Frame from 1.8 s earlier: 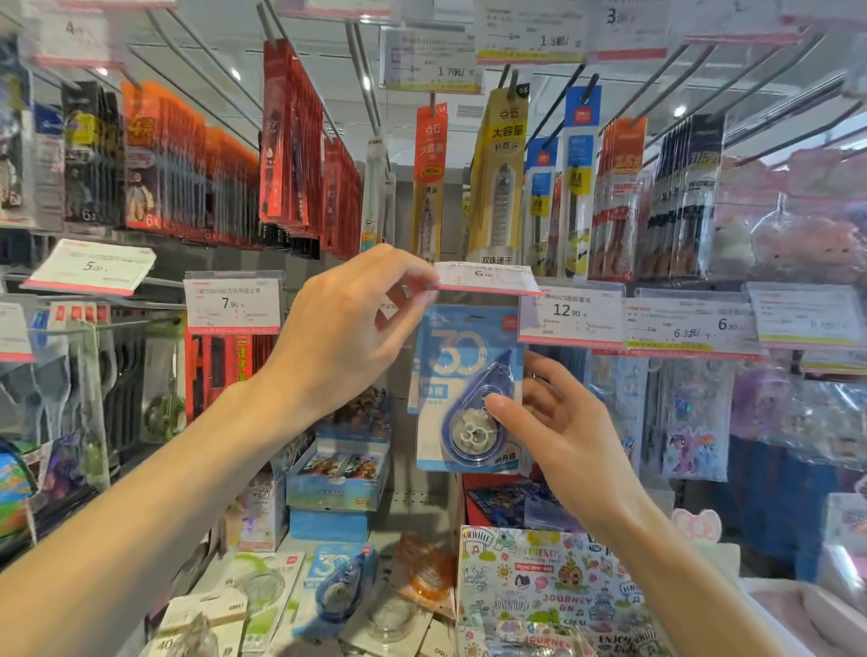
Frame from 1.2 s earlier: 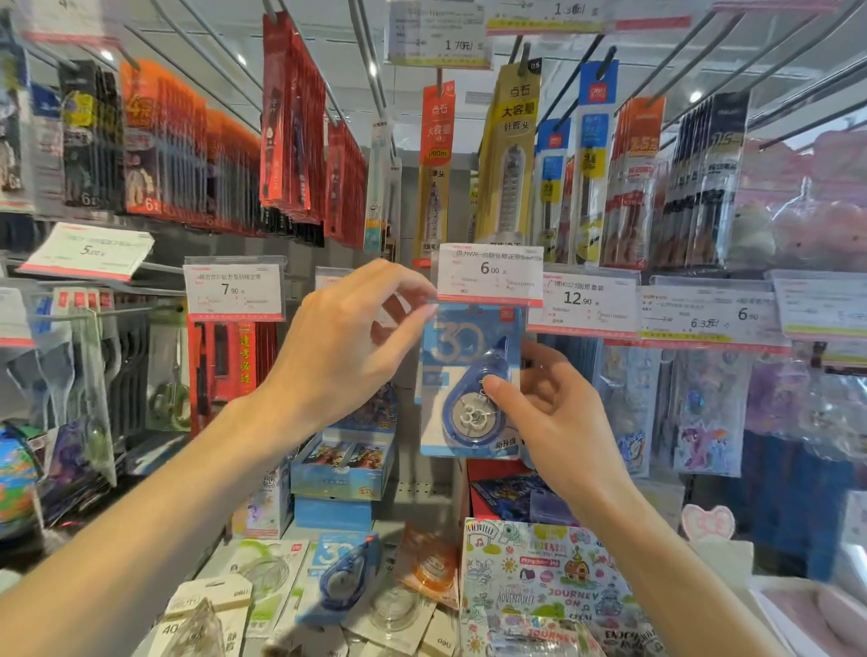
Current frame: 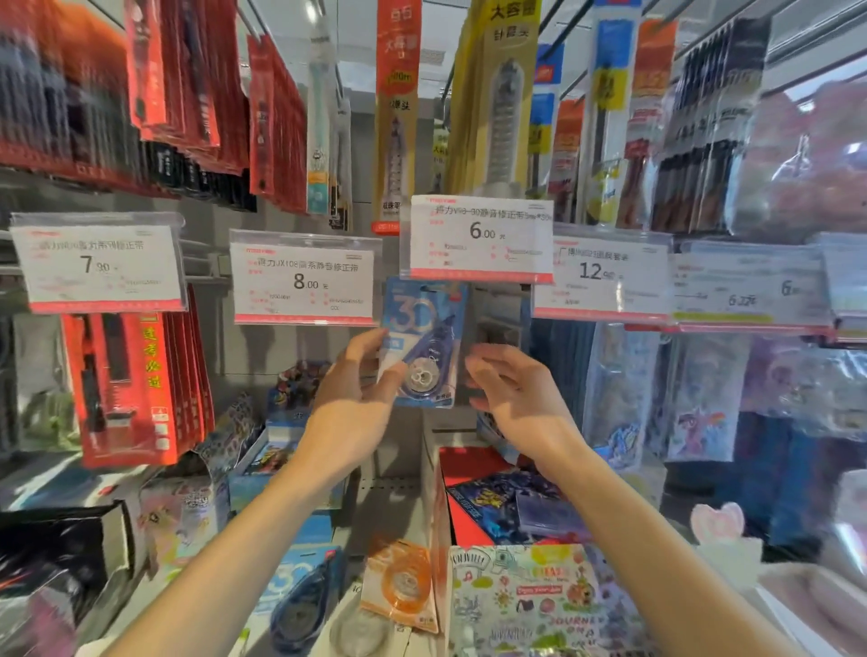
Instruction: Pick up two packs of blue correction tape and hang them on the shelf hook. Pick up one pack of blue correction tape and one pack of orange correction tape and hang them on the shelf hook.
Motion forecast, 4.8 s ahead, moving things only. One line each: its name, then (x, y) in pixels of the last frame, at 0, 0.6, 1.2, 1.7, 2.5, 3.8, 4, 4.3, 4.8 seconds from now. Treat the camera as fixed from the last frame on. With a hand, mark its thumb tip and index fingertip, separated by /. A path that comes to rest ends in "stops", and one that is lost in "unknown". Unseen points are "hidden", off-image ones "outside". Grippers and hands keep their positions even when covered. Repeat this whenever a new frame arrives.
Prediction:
blue correction tape pack: (301, 600) (301, 600) (301, 600) (301, 600) (296, 598) (191, 536) (181, 524) (166, 509) (259, 484)
orange correction tape pack: (401, 582) (401, 582) (401, 582) (401, 582) (372, 566) (280, 555) (280, 549) (297, 524) (386, 486)
left hand: (400, 362)/(389, 328) (374, 521)/(376, 501) (97, 642)/(97, 625) outside/(144, 638) (299, 606)/(274, 564) (212, 564)/(193, 521) (191, 562)/(175, 516) (173, 539)/(165, 491) (260, 526)/(258, 467)
right hand: (470, 362)/(468, 353) (557, 510)/(540, 504) outside (344, 653)/(336, 644) (371, 597)/(377, 573) (266, 581)/(284, 547) (239, 594)/(278, 557) (258, 565)/(284, 528) (370, 533)/(391, 481)

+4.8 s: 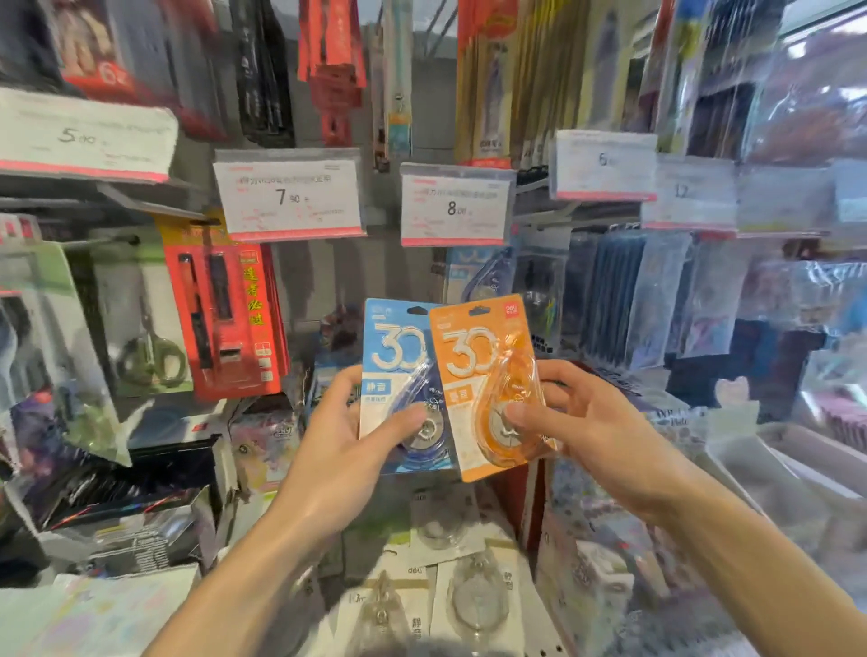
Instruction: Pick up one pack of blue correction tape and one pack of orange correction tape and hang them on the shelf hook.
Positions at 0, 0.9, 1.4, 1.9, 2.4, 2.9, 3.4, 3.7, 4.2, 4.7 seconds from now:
blue correction tape pack: (404, 386) (488, 274) (484, 256) (505, 283) (500, 287) (479, 280) (447, 281) stops
orange correction tape pack: (489, 386) (633, 326) (659, 310) (681, 316) (664, 327) (623, 352) (593, 336) (601, 323) (572, 282) (542, 288)
6.00 price tag: (604, 165) (596, 162) (605, 152) (580, 168) (580, 168) (580, 168) (580, 168) (585, 161) (586, 162) (581, 171)
left hand: (419, 413)/(398, 373) (530, 316)/(510, 260) (539, 291)/(502, 233) (544, 307)/(517, 260) (538, 306)/(511, 276) (526, 315)/(474, 287) (543, 233)/(541, 181) (560, 179)/(566, 155) (566, 175)/(567, 155) (513, 293)/(516, 273)
right hand: (510, 408)/(506, 376) (659, 354)/(664, 318) (685, 344)/(699, 298) (708, 347)/(714, 303) (692, 358)/(696, 315) (651, 372)/(648, 339) (624, 359)/(619, 324) (641, 353)/(627, 314) (612, 309)/(601, 274) (567, 306)/(595, 236)

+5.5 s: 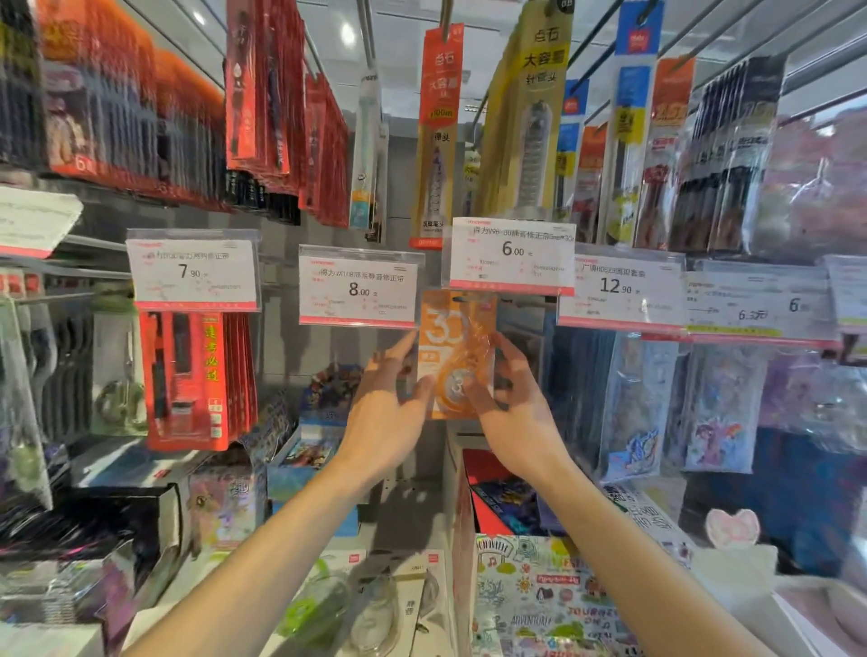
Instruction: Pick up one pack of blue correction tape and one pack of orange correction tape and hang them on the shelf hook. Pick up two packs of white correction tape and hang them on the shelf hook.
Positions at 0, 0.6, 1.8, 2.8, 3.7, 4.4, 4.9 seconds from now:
white correction tape pack: outside outside outside (171, 653) (237, 609) (220, 578) (247, 484)
white correction tape pack: (383, 612) (383, 612) (383, 612) (383, 612) (368, 608) (331, 565) (381, 472)
left hand: (430, 373)/(416, 324) (402, 474)/(404, 454) outside outside/(171, 558) (226, 616)/(233, 582) (207, 596)/(216, 549) (236, 506)/(244, 447)
right hand: (466, 375)/(492, 330) (582, 481)/(572, 473) outside/(253, 654) (221, 640)/(234, 611) (351, 616)/(403, 596) (349, 598)/(364, 560) (409, 493)/(432, 447)

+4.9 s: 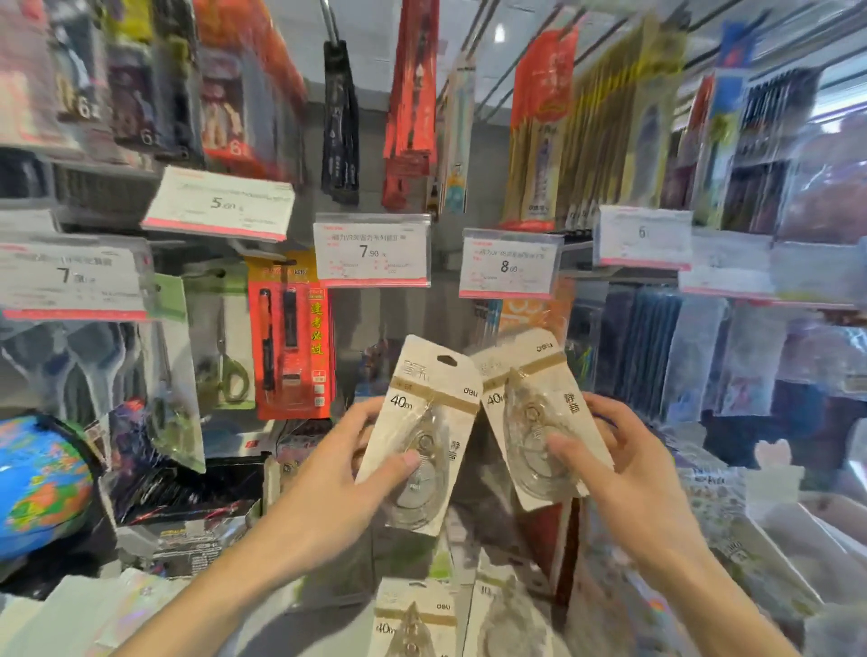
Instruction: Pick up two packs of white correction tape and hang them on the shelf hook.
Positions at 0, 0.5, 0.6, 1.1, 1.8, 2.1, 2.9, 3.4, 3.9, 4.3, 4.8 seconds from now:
white correction tape pack: (420, 435) (472, 389) (469, 380) (454, 324) (440, 310) (445, 325) (495, 405) (550, 391) (514, 363) (505, 351) (489, 355)
white correction tape pack: (540, 419) (683, 361) (693, 353) (614, 358) (536, 340) (501, 332) (520, 334) (539, 337) (539, 337) hidden hidden
8.00 price tag: (509, 265) (508, 260) (510, 250) (519, 230) (518, 216) (520, 235) (511, 269) (507, 267) (524, 240) (521, 243) (505, 271)
left hand: (412, 453)/(408, 405) (478, 410)/(450, 349) (474, 403)/(447, 340) (447, 355)/(434, 295) (434, 343)/(418, 279) (439, 350)/(424, 295) (487, 413)/(484, 365) (488, 294)/(476, 284) (503, 236)/(488, 252) (500, 243)/(486, 258) (474, 340)/(460, 326)
right hand: (549, 437)/(563, 400) (637, 377)/(632, 337) (652, 373)/(637, 332) (588, 373)/(589, 339) (517, 346)/(527, 316) (483, 336)/(497, 327) (515, 402)/(513, 377) (569, 391)/(567, 362) (535, 361)/(536, 337) (523, 351)/(531, 320) (501, 347)/(514, 300)

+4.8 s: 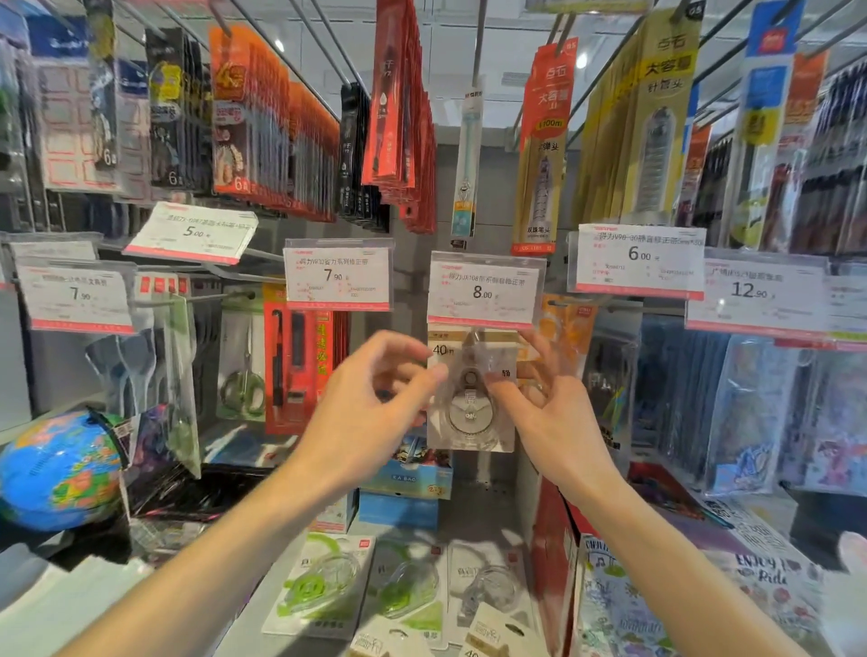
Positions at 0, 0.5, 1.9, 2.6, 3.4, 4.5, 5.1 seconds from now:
white correction tape pack: (471, 386) (469, 378) (468, 352) stops
white correction tape pack: (387, 641) (387, 641) (387, 641) outside outside (303, 541) (413, 472)
white correction tape pack: (500, 634) (500, 634) (500, 634) outside outside (475, 534) (576, 422)
left hand: (443, 369)/(433, 353) (454, 367)/(431, 317) (347, 647)/(348, 615) outside/(368, 618) outside/(359, 587) (348, 554)/(344, 474) (397, 457)/(387, 384)
right hand: (492, 379)/(513, 328) (476, 369)/(502, 331) (469, 623)/(467, 610) outside/(491, 631) outside/(473, 614) (468, 558)/(494, 512) (559, 422)/(579, 389)

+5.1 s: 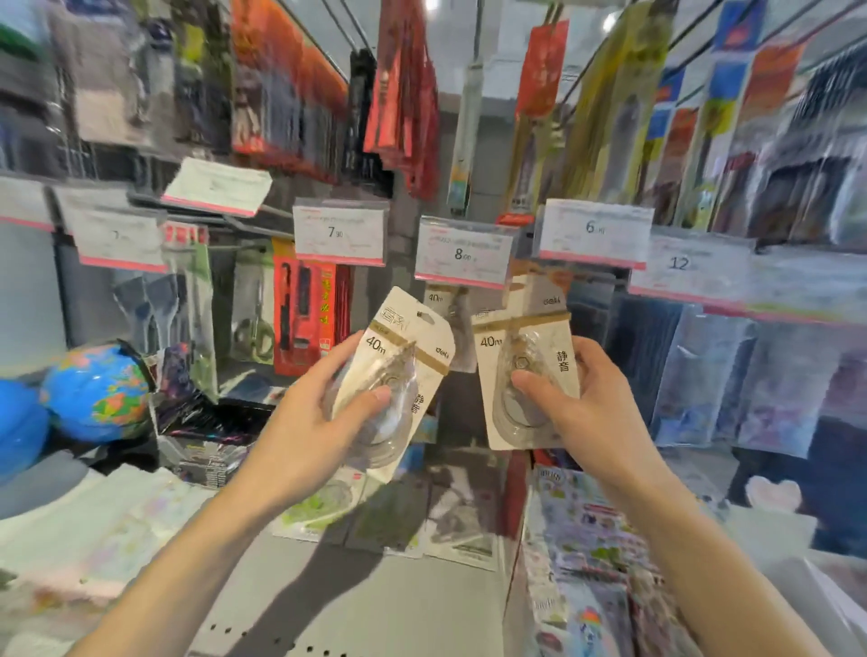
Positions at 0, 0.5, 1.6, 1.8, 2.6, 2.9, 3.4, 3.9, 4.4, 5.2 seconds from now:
white correction tape pack: (389, 385) (377, 358) (368, 308) (366, 315) (394, 348) (427, 364) (460, 368) (486, 351) (457, 329) (447, 328)
white correction tape pack: (528, 366) (517, 354) (463, 329) (464, 331) (427, 298) (427, 298) (427, 298) (427, 298) hidden hidden
8.00 price tag: (463, 253) (463, 253) (474, 237) (469, 249) (469, 249) (469, 249) (469, 249) (475, 234) (472, 237) (477, 258)
left hand: (383, 388)/(378, 329) (378, 365)/(376, 290) (363, 320)/(363, 246) (367, 329)/(363, 263) (383, 359)/(373, 331) (415, 369)/(410, 349) (434, 358)/(439, 347) (428, 230)/(423, 229) (421, 230)/(419, 227) (449, 324)/(429, 274)
right hand: (519, 368)/(539, 343) (536, 364)/(545, 333) (467, 335)/(508, 297) (470, 338)/(505, 283) (493, 362)/(481, 344) (471, 375)/(471, 361) (484, 393)/(500, 355) (512, 374)/(524, 332) (482, 344)/(506, 301) (476, 346)/(494, 300)

